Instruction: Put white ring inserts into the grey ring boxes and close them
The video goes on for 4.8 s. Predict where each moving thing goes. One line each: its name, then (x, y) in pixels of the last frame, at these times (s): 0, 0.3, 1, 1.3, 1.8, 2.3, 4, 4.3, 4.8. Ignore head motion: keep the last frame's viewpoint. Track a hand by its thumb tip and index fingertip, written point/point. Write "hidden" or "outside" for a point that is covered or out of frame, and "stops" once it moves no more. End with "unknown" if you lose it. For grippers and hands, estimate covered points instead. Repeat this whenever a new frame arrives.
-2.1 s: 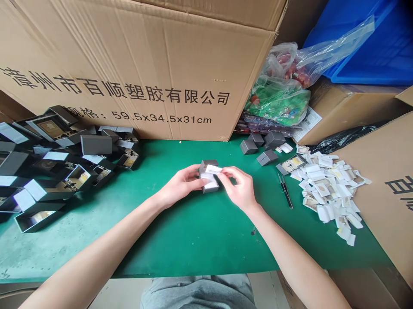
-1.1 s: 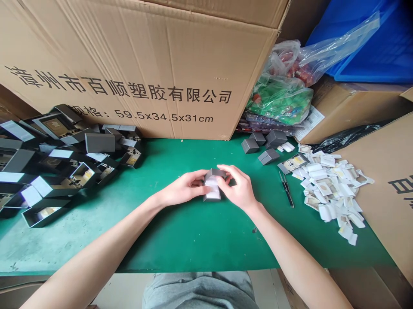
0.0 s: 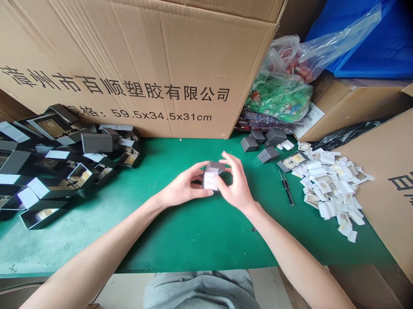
grey ring box: (212, 176) (211, 172) (215, 178) (216, 178) (215, 175) (216, 178) hidden hidden (328, 184)
grey ring box: (80, 176) (80, 176) (80, 176) (80, 176) (80, 176) (80, 176) (60, 185) (79, 180) (104, 167)
left hand: (212, 193)/(211, 163) (213, 187)/(208, 161) (219, 195)/(213, 169) (220, 196)/(212, 170) (220, 194)/(211, 167) (219, 195)/(214, 169) (88, 171)/(91, 167) (103, 182)/(89, 172) unknown
right hand: (218, 175)/(221, 156) (220, 169)/(218, 172) (216, 175)/(218, 174) (215, 174)/(216, 176) (216, 172)/(220, 174) (216, 174)/(217, 172) unknown

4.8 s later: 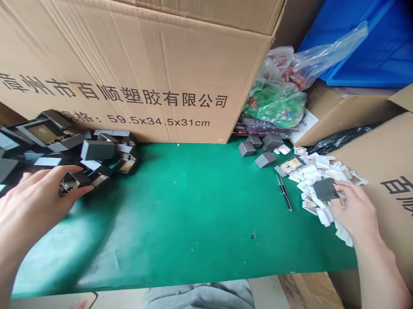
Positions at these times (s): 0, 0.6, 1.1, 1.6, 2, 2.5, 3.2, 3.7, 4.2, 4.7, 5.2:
grey ring box: (326, 190) (323, 183) (321, 173) (308, 161) (305, 157) stops
grey ring box: (98, 176) (131, 160) (186, 170) (191, 178) (186, 179) (196, 189) (206, 186) (210, 191) (208, 188) stops
white ring insert: hidden hidden hidden (320, 164) (338, 158) (215, 187) (217, 178) (209, 190) (206, 185) (204, 186) (203, 187)
right hand: (335, 197)/(333, 190) (330, 190)/(330, 182) (326, 182)/(328, 174) (317, 169)/(322, 165) (338, 162)/(353, 163) (217, 180)/(216, 175) (221, 177)/(223, 175) (212, 190)/(213, 170) (209, 191)/(213, 169) stops

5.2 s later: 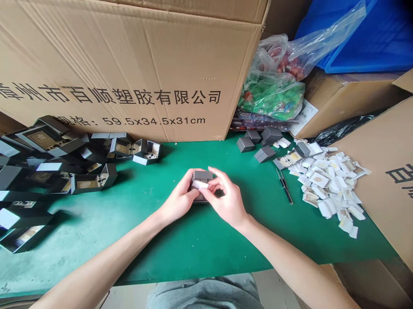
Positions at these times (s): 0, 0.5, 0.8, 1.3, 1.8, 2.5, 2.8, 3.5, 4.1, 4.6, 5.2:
grey ring box: (202, 185) (205, 192) (204, 194) (205, 184) (203, 182) (203, 182) (204, 183) (203, 182) (201, 182) (208, 183) (190, 176)
white ring insert: (200, 185) (200, 192) hidden hidden hidden hidden hidden hidden hidden hidden (192, 173)
left hand: (202, 190)/(207, 176) (200, 197)/(208, 175) (197, 200)/(207, 170) (196, 185)/(203, 176) (194, 186)/(205, 177) (195, 185)/(205, 177) (196, 185)/(206, 179) (197, 184)/(205, 178) (193, 185)/(203, 178) (195, 185)/(205, 177) (185, 165)/(195, 169)
right hand: (204, 189)/(207, 168) (203, 189)/(203, 177) (208, 189)/(202, 182) (213, 184)/(209, 171) (210, 184)/(205, 177) (210, 185)/(200, 172) (210, 184)/(202, 174) (208, 183)/(201, 171) (207, 184)/(199, 170) (305, 157)/(300, 139) unknown

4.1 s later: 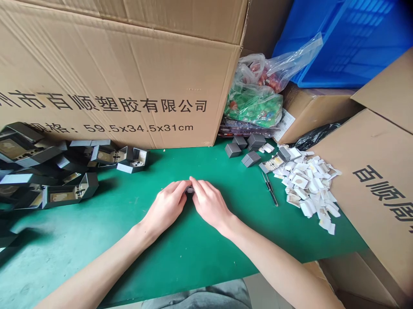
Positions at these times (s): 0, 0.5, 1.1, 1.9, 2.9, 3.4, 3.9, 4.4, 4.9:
grey ring box: (285, 154) hidden hidden (299, 144) (265, 153) stops
grey ring box: (190, 190) (197, 190) (178, 184) (181, 185) (186, 179) (186, 180) (186, 178) (183, 184) (181, 185)
white ring insert: hidden hidden (180, 181) (183, 182) (185, 176) (184, 178) (187, 173) (184, 178) (180, 184)
white ring insert: hidden hidden hidden (313, 140) (190, 189) (189, 192) (201, 187) (197, 190) (201, 189)
left hand: (181, 193)/(193, 186) (184, 193)/(194, 184) (173, 173)/(184, 177) (175, 174)/(184, 180) (183, 191)/(187, 169) (179, 191)/(186, 169) (181, 184)/(188, 167) (183, 189)/(190, 179) (173, 179)/(181, 163)
right hand: (196, 191)/(188, 177) (284, 162)/(279, 146) unknown

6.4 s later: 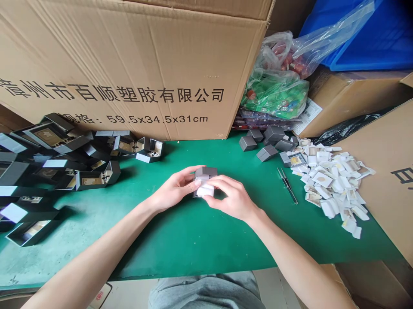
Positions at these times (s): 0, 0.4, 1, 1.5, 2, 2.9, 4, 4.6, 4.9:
grey ring box: (205, 180) (204, 180) (204, 180) (205, 173) (209, 177) (206, 178) (204, 169) (204, 174) (208, 175)
white ring insert: (206, 191) (205, 189) (204, 187) (206, 181) (210, 185) (207, 184) (205, 175) (206, 179) (207, 182)
left hand: (202, 182)/(206, 167) (203, 182)/(206, 167) (203, 186)/(207, 166) (204, 184)/(204, 161) (208, 189)/(208, 165) (203, 182)/(205, 166) (204, 179)/(206, 168) (206, 184)/(207, 171) (207, 186)/(210, 174)
right hand: (209, 195)/(205, 187) (207, 193)/(202, 185) (204, 196)/(198, 184) (210, 184)/(207, 179) (212, 180)/(211, 176) (212, 178)/(212, 171) (211, 178)/(209, 172) (210, 181)/(204, 175) (210, 178)/(206, 176)

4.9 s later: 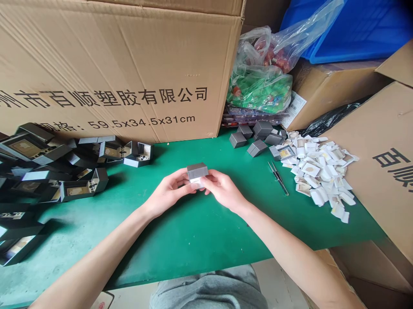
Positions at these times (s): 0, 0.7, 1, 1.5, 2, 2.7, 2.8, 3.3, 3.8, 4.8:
grey ring box: (274, 140) (274, 140) (274, 140) (274, 140) (273, 139) (326, 134) (329, 142) (324, 142) (339, 147) hidden
grey ring box: (197, 176) (195, 179) (193, 179) (192, 179) stops
white ring insert: (197, 183) (197, 187) (195, 186) (192, 184) stops
left hand: (197, 187)/(200, 174) (195, 181)/(199, 176) (196, 181)/(198, 178) (192, 179)/(194, 177) (189, 175)/(189, 179) (189, 175)/(191, 178) (189, 176)/(191, 179) (190, 175)/(191, 179) (191, 175)/(191, 180) (191, 176)/(194, 178)
right hand: (199, 179)/(196, 177) (198, 180)/(199, 183) (198, 181)/(197, 182) (207, 173)/(204, 172) (284, 136)/(276, 130) (340, 130)/(326, 127) (352, 137)/(329, 132) (342, 142)/(320, 138) (316, 142)/(319, 142) unknown

